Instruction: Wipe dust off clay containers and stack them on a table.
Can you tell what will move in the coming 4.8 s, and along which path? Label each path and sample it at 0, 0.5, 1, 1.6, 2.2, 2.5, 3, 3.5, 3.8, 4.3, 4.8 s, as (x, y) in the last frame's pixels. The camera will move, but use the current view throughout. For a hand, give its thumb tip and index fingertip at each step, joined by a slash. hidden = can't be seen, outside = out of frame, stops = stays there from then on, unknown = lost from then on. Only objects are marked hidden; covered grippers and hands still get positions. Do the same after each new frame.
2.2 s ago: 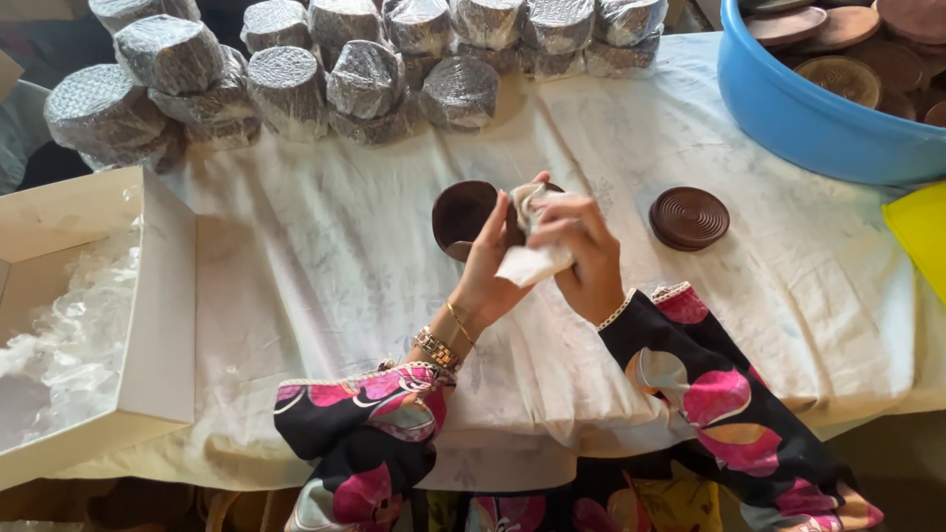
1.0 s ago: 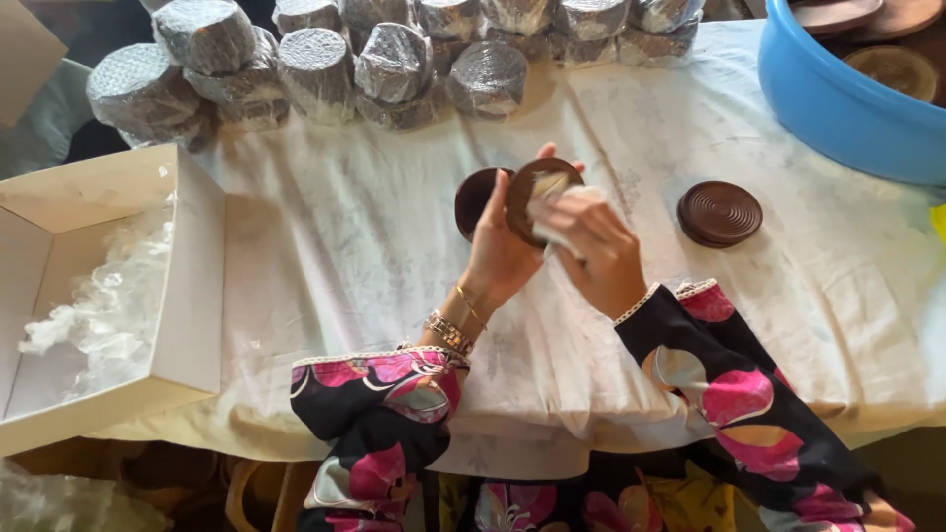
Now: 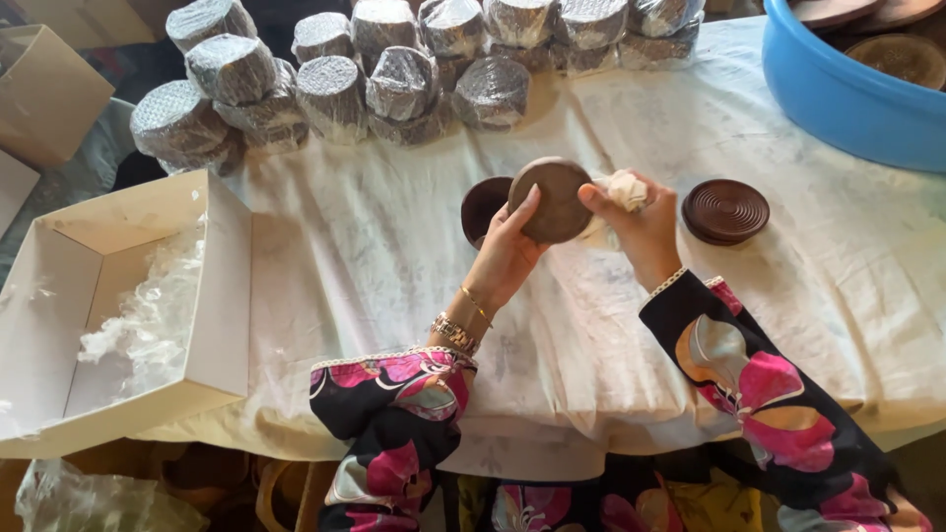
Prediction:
white wiping cloth: (621, 197) (580, 206) (563, 186) (629, 172) (620, 176) (624, 171) (618, 180) (617, 180) (618, 181) (638, 163) (679, 186)
brown clay disc with floral carving: (551, 201) (532, 196) (549, 208) (573, 203) (572, 214) (558, 204) (493, 187) (499, 199) (500, 206) (493, 213) (493, 213)
brown clay disc with concentric rings: (727, 207) (727, 207) (727, 207) (727, 207) (727, 207) (727, 207) (727, 207) (727, 207) (727, 207) (727, 207) (686, 189)
left hand: (529, 191)/(552, 180) (512, 181)/(533, 153) (500, 181)/(559, 172) (601, 242)/(592, 181) (601, 253)/(559, 173) (586, 234)/(539, 167) (519, 201)/(476, 167) (531, 221)/(481, 170) (536, 214)/(481, 168) (488, 172)/(460, 144) (417, 188)/(419, 180)
right hand: (584, 193)/(591, 193) (580, 209)/(585, 187) (549, 222)/(554, 164) (599, 173)/(603, 161) (593, 180)/(593, 173) (605, 171)/(600, 167) (606, 166)/(601, 164) (604, 167)/(598, 164) (603, 168)/(597, 165) (630, 162)/(650, 146) (669, 216)/(705, 179)

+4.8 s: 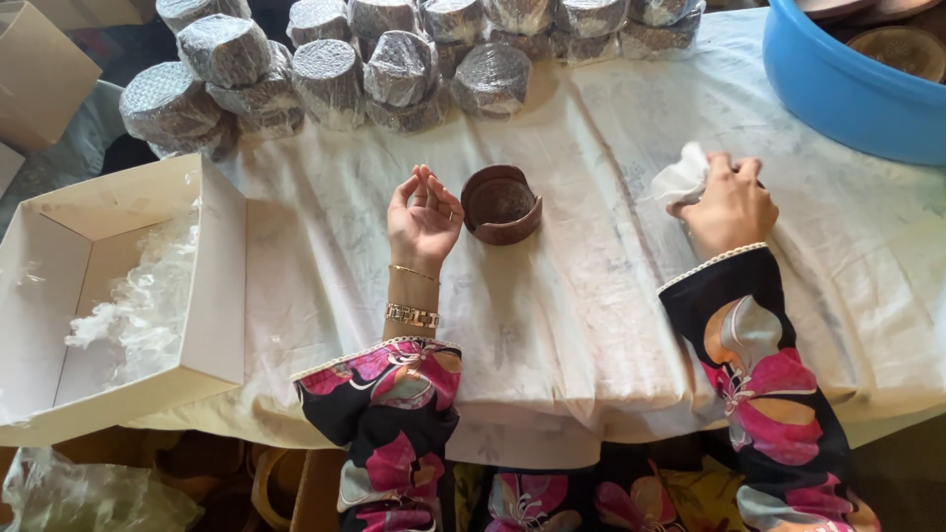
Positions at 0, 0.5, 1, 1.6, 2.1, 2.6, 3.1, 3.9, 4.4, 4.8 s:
white wiping cloth: (680, 177) (678, 177) (615, 156) (534, 205) (551, 206) (509, 222) (520, 241) (516, 228) (521, 228) (531, 235)
brown clay disc with concentric rings: (678, 175) (633, 156) (587, 137) (551, 235) (546, 235) (522, 191) (502, 191) (517, 195) (512, 194) (507, 201)
left hand: (414, 178)/(416, 170) (410, 180)/(410, 170) (483, 160)/(502, 133) (504, 185)/(560, 178) (503, 176)/(574, 185) (471, 165)/(546, 146) (452, 159)/(521, 133) (467, 166)/(530, 139) (462, 165)/(523, 133) (461, 171)/(513, 150)
right hand: (670, 208)/(706, 170) (665, 215)/(711, 169) (611, 175)/(650, 148) (569, 218)/(556, 184) (560, 213)/(552, 166) (532, 241)/(500, 210) (541, 241)/(513, 231) (524, 250)/(491, 229) (530, 252)/(506, 225) (530, 249)/(520, 178)

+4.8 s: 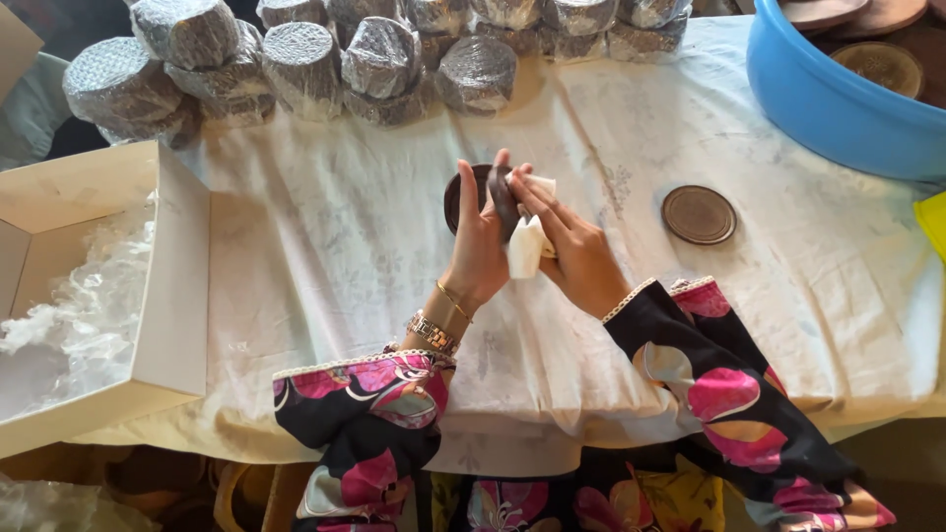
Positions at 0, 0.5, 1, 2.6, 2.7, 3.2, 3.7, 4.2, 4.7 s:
white wiping cloth: (528, 238) (580, 204) (549, 208) (638, 180) (639, 182) (640, 183) (638, 182) (610, 177) (614, 165)
brown clay disc with concentric rings: (504, 202) (543, 223) (543, 215) (606, 159) (606, 162) (607, 161) (603, 161) (563, 170) (557, 186)
left hand: (456, 170)/(509, 150) (546, 201)/(571, 173) (520, 181)/(562, 169) unknown
right hand: (525, 252)/(520, 180) (570, 202)/(566, 198) (561, 202)/(556, 162) (621, 165)/(609, 179) (621, 164)/(607, 180) (619, 167)/(609, 182) (615, 169)/(609, 182) (591, 178)/(579, 176) (610, 171)/(631, 147)

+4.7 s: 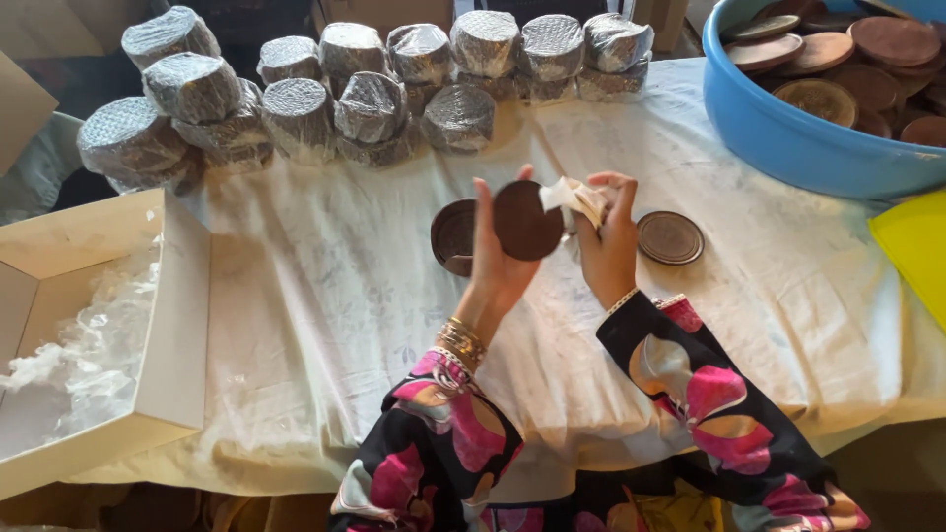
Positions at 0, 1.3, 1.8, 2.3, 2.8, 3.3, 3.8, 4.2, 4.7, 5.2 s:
white wiping cloth: (578, 199) (537, 211) (555, 215) (522, 256) (517, 253) (518, 260) (532, 265) (529, 262) (509, 214) (590, 202)
brown clay disc with concentric rings: (528, 220) (521, 226) (525, 230) (516, 221) (518, 218) (523, 216) (524, 221) (531, 223) (543, 223) (556, 224)
left hand: (469, 184)/(528, 166) (514, 204)/(535, 178) (506, 195)/(537, 173) (477, 187)/(527, 165) (492, 188)/(530, 167) (493, 184)/(549, 164) (492, 190)/(538, 165) (500, 191)/(545, 169) (482, 196)/(526, 170) (530, 198)/(549, 177)
right hand: (575, 205)/(592, 183) (544, 231)/(530, 195) (563, 222)/(553, 190) (543, 255)/(518, 236) (543, 250)/(512, 224) (544, 258)/(512, 241) (551, 251)/(532, 246) (549, 252)/(534, 246) (520, 256)/(511, 206) (562, 207)/(576, 195)

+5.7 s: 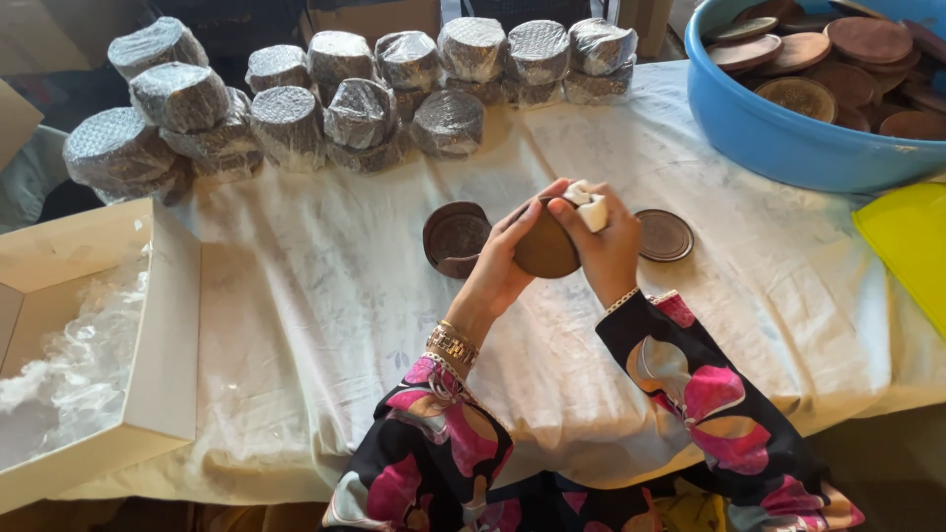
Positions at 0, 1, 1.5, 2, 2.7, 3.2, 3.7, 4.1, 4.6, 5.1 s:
white wiping cloth: (587, 205) (545, 220) (575, 216) (580, 225) (542, 251) (579, 226) (568, 261) (566, 237) (557, 237) (552, 239)
brown clay disc with concentric rings: (545, 238) (531, 234) (549, 218) (524, 211) (509, 224) (533, 227) (539, 220) (464, 188) (458, 229) (458, 224)
left hand: (530, 203)/(559, 186) (478, 195)/(532, 166) (505, 230)/(525, 166) (514, 202)/(488, 165) (487, 201)/(507, 171) (578, 260)/(530, 168) (533, 211)/(534, 189) (472, 193)/(468, 158) (477, 228)/(440, 189) (477, 219)/(444, 185)
right hand: (558, 202)/(573, 206) (531, 242)/(525, 193) (555, 209)/(537, 176) (548, 211)/(536, 218) (527, 247)/(521, 197) (563, 209)/(533, 209) (574, 197)/(552, 215) (592, 187)/(565, 219) (581, 188)/(559, 214) (560, 195)/(549, 209)

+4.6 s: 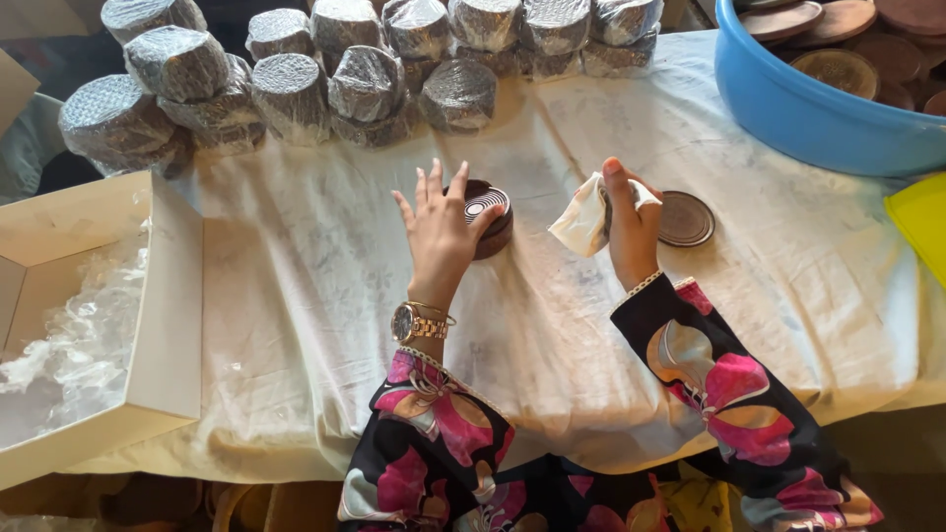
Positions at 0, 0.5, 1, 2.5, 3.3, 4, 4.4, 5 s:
white wiping cloth: (587, 217) (581, 219) (550, 251) (539, 258) (542, 248) (648, 216) (657, 208) (583, 232)
brown clay disc with raised rim: (681, 219) (681, 219) (681, 219) (681, 219) (681, 219) (654, 224) (658, 220) (670, 230)
left hand: (500, 204)/(462, 162) (501, 195)/(466, 158) (430, 195)/(401, 179) (442, 202)/(429, 209) (470, 197)/(444, 187) (453, 164)/(435, 144) (445, 157)/(434, 143) (544, 203)/(565, 203)
right hand: (617, 164)/(590, 192) (593, 171)/(579, 186) (527, 207)/(513, 201) (515, 222)/(503, 205) (514, 217)/(517, 189) (628, 244)/(673, 196) (626, 242)/(688, 196) (566, 195)/(574, 172)

